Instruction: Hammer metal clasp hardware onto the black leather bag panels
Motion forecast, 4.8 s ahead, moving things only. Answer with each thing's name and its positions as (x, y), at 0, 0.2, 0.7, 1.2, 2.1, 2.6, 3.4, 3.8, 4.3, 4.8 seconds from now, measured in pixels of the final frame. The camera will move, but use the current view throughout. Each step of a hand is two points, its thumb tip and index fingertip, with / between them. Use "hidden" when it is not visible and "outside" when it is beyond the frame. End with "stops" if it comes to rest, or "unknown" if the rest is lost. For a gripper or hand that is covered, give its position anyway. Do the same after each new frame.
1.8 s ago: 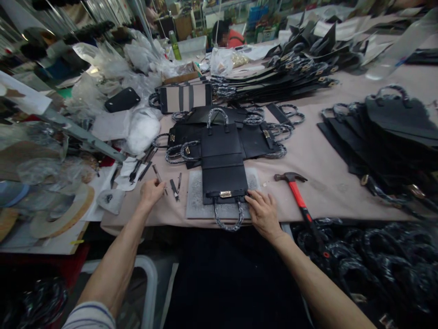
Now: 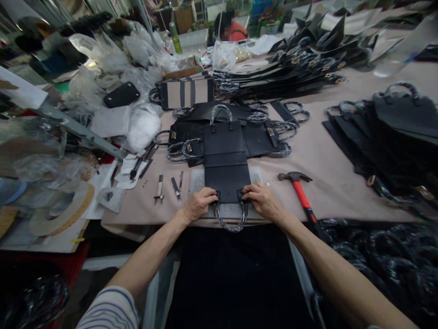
flat dark chisel punch: (175, 186) (175, 186) (175, 186) (176, 190) (201, 181) (215, 183) (219, 186) stops
left hand: (210, 198)/(220, 201) (208, 198)/(217, 197) (177, 187)/(174, 193) (181, 192)/(177, 194) (208, 186)/(202, 179) (222, 189)/(219, 184) (223, 191)/(224, 188) stops
right hand: (253, 198)/(243, 201) (251, 196)/(242, 195) (244, 193)/(241, 194) (245, 192)/(241, 194) (245, 191)/(242, 194) (246, 190)/(243, 193) (246, 190)/(242, 192) (246, 190)/(242, 192) (245, 190)/(242, 193) (284, 204)/(280, 201)

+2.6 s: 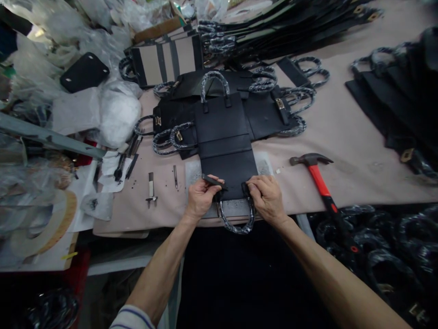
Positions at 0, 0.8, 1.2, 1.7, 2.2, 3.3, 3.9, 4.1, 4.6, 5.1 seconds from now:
red-handled claw hammer: (324, 193) (324, 193) (324, 193) (324, 193) (324, 193) (315, 189) (290, 191) (298, 182) (308, 188) (308, 188)
flat dark chisel punch: (212, 181) (218, 183) (217, 184) (223, 183) (220, 184) (224, 188) (226, 188) (226, 190) (231, 188) (222, 185)
left hand: (221, 186)/(217, 180) (222, 188)/(224, 185) (222, 187)/(223, 185) (226, 186)/(228, 182) (224, 187)/(226, 183) (227, 189)/(230, 185) (227, 189)/(231, 185) (227, 189)/(230, 186) (231, 190)/(233, 187) (225, 188)/(227, 186)
right hand: (251, 185)/(247, 188) (251, 184)/(246, 187) (251, 184)/(246, 187) (250, 185)/(246, 187) (299, 199)/(293, 195) (295, 199)/(301, 206) (285, 202)/(294, 208) (293, 185)/(300, 197) (254, 192)/(252, 178) (245, 195)/(241, 184)

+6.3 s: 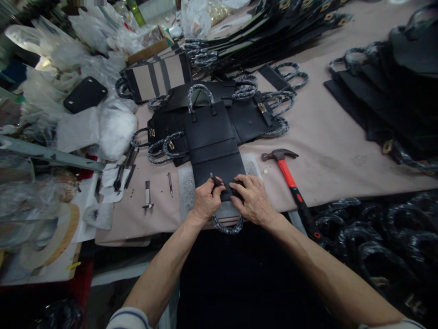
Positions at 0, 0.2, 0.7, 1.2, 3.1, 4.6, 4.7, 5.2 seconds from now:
red-handled claw hammer: (292, 185) (292, 185) (291, 187) (281, 181) (296, 190) stops
flat dark chisel punch: (216, 181) (216, 184) (221, 182) (221, 185) (174, 180) (157, 192) stops
thin round metal punch: (170, 184) (170, 184) (170, 184) (170, 184) (170, 184) (171, 184) (170, 183) (205, 183)
left hand: (221, 187)/(223, 184) (221, 188)/(223, 185) (222, 188)/(224, 186) (223, 190)/(225, 187) (163, 181)/(166, 185) (171, 185)/(169, 187) (171, 184)/(172, 186) (213, 186)/(208, 184)
right hand: (232, 197)/(229, 187) (256, 191)/(253, 180) (288, 197)/(291, 194) (271, 195)/(279, 201) (227, 199)/(225, 189) stops

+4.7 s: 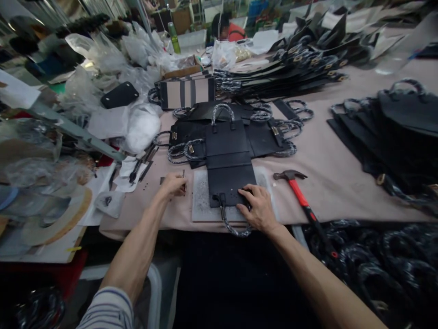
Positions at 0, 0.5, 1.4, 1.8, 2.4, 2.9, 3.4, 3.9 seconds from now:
red-handled claw hammer: (303, 203) (303, 203) (303, 203) (303, 203) (303, 203) (307, 202) (302, 199) (342, 179)
thin round metal punch: (184, 181) (224, 184) (229, 183) (231, 186) (233, 190) stops
left hand: (187, 182)/(187, 184) (233, 185)/(226, 184) (235, 184)/(234, 187) (234, 187)/(236, 188) (234, 191)/(239, 192) stops
right hand: (240, 204)/(239, 191) (240, 204)/(239, 191) (240, 204)/(240, 191) (240, 204)/(240, 191) (242, 203)/(240, 192) (293, 201)/(299, 194) (296, 196)/(297, 205) (310, 194)/(312, 201)

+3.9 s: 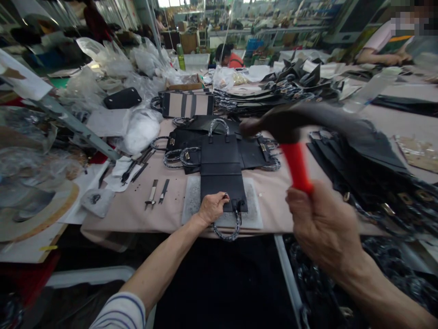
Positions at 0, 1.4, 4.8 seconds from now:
red-handled claw hammer: (302, 187) (293, 216) (293, 216)
black leather bag panel with handles: (221, 170) (218, 168) (427, 150)
left hand: (226, 201)/(229, 203) (247, 206)/(249, 202) unknown
right hand: (282, 199)/(284, 206) (235, 203)/(237, 193) (340, 199)/(338, 196)

